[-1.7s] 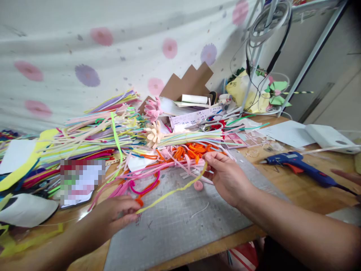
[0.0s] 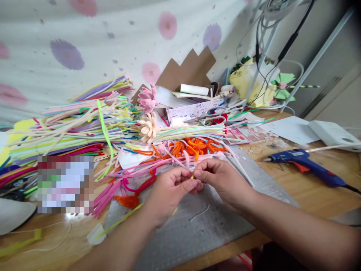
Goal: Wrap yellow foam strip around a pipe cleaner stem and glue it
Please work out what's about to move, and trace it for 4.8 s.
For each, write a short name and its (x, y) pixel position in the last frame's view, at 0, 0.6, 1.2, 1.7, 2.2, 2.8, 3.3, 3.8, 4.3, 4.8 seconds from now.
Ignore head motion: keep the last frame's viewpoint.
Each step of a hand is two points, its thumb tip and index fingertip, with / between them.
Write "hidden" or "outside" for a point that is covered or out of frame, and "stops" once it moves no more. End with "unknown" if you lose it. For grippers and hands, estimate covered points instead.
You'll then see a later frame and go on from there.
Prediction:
yellow foam strip: (192, 178) (188, 181) (191, 175) (192, 175) (183, 167) (185, 169) (187, 170) (187, 170) (188, 172) (188, 175)
blue hot glue gun: (301, 160) (301, 160) (301, 157) (301, 155) (258, 153) (249, 159) (250, 163) (252, 168) (254, 174) (251, 175)
left hand: (198, 180)/(197, 182) (192, 180)/(191, 185) (190, 176)/(190, 180) (190, 175)/(190, 182) (180, 168)/(181, 174) (181, 170)/(182, 178) (183, 170)/(183, 177) (184, 171)/(183, 177) (184, 173)/(184, 185) (185, 174)/(187, 184)
right hand: (193, 171)/(198, 176) (193, 175)/(196, 181) (270, 152)/(276, 156) (307, 162)/(311, 168) (260, 174)/(247, 165) (246, 177)/(247, 175) unknown

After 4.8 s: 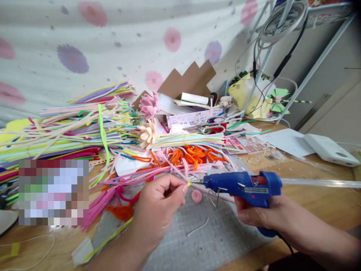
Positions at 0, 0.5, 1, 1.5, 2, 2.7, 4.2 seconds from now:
yellow foam strip: (188, 185) (188, 185) (190, 183) (188, 183) (189, 183) (189, 184) (184, 178)
blue hot glue gun: (252, 188) (252, 189) (261, 182) (307, 168) (306, 166) (300, 168) (300, 168)
thin white pipe cleaner stem: (198, 227) (198, 227) (198, 227) (198, 227) (198, 227) (198, 227) (193, 188)
left hand: (185, 185)/(186, 195) (185, 185)/(187, 192) (186, 185)/(189, 191) (185, 185)/(187, 188) (186, 186)/(187, 189) (185, 184)/(187, 190) (186, 178)/(183, 186)
right hand: (236, 215)/(238, 214) (236, 216)/(240, 216) (244, 196)/(241, 190) (297, 165)/(303, 178) (300, 160)/(302, 174) (242, 187)/(237, 190) (201, 189)/(206, 187)

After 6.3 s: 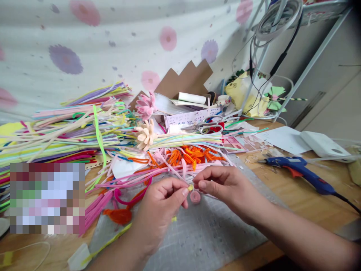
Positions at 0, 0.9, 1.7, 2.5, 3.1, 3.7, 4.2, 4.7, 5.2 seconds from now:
yellow foam strip: (191, 188) (195, 197) (196, 200) (194, 198) (195, 197) (194, 197) (196, 199) (194, 197) (193, 196)
thin white pipe cleaner stem: (193, 190) (199, 205) (201, 207) (201, 207) (201, 202) (199, 204) (201, 209) (200, 207) (197, 204)
left hand: (187, 189)/(189, 196) (191, 195)/(194, 202) (193, 199)/(195, 206) (190, 199)/(191, 211) (191, 197)/(193, 208) (192, 198)/(193, 208) (192, 198)/(194, 208) (192, 197)/(195, 209) (190, 195)/(194, 206)
right hand: (196, 185)/(194, 187) (193, 187)/(200, 199) (196, 197)/(197, 197) (190, 202)/(195, 197) (197, 189)/(199, 200) (195, 196)/(195, 199) (197, 200)/(196, 197) stops

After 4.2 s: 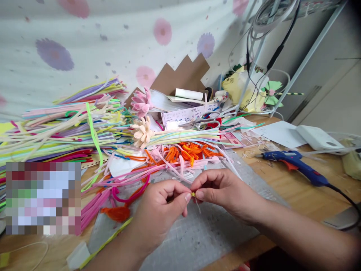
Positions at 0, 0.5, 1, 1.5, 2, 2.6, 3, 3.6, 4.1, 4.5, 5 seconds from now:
yellow foam strip: (193, 194) (191, 192) (190, 192) (190, 192) (190, 193) (176, 204) (190, 192) (191, 193) (190, 197) (192, 195) (194, 193)
thin white pipe cleaner stem: (197, 204) (196, 203) (194, 199) (191, 196) (192, 197) hidden hidden hidden hidden hidden hidden
right hand: (193, 195)/(193, 193) (191, 194)/(193, 192) (192, 193)/(191, 192) (191, 193)/(193, 192) (191, 194)/(191, 193) (187, 190)/(193, 189) (189, 197)/(194, 191) (191, 193)/(194, 192) (191, 197)/(193, 198) (192, 198)/(194, 196) (194, 194)/(201, 191)

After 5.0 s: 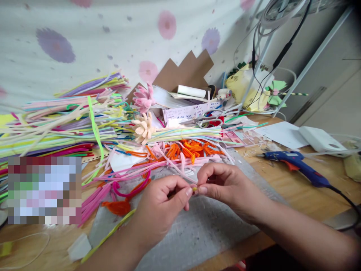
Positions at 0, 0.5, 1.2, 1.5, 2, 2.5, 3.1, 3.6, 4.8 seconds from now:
left hand: (191, 189)/(191, 203) (187, 183)/(192, 197) (192, 190)/(190, 208) stops
right hand: (196, 190)/(203, 188) (215, 159)/(214, 165) (196, 192)/(193, 194) (196, 190)/(197, 193) (193, 193)/(200, 193) (203, 178)/(196, 185) (195, 190)/(194, 190) (193, 189)/(198, 190) (193, 188)/(197, 189)

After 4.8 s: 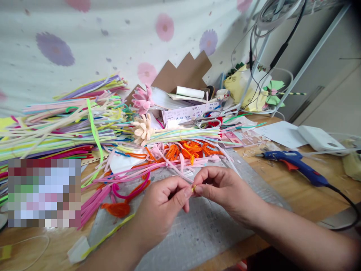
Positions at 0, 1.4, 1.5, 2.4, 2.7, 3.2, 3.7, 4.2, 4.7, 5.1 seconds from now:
yellow foam strip: (193, 188) (191, 186) (192, 188) (188, 185) (185, 181) (184, 180) (187, 184) (189, 190) stops
thin white pipe cleaner stem: hidden (197, 192) (199, 197) (195, 191) (191, 187) (190, 186) (192, 188) (194, 199) stops
left hand: (191, 189)/(191, 206) (188, 186)/(191, 194) (189, 187)/(190, 195) (185, 184)/(186, 194) (184, 179)/(183, 189) (183, 178)/(182, 188) (185, 183)/(184, 192) (189, 190)/(188, 201) stops
right hand: (191, 189)/(195, 190) (196, 181)/(195, 184) (195, 185)/(195, 183) (209, 190)/(210, 198) (220, 203)/(227, 216) (228, 222)/(222, 227) (201, 193)/(196, 189) (192, 187)/(193, 193) (190, 191)/(193, 191) (191, 176)/(196, 189)

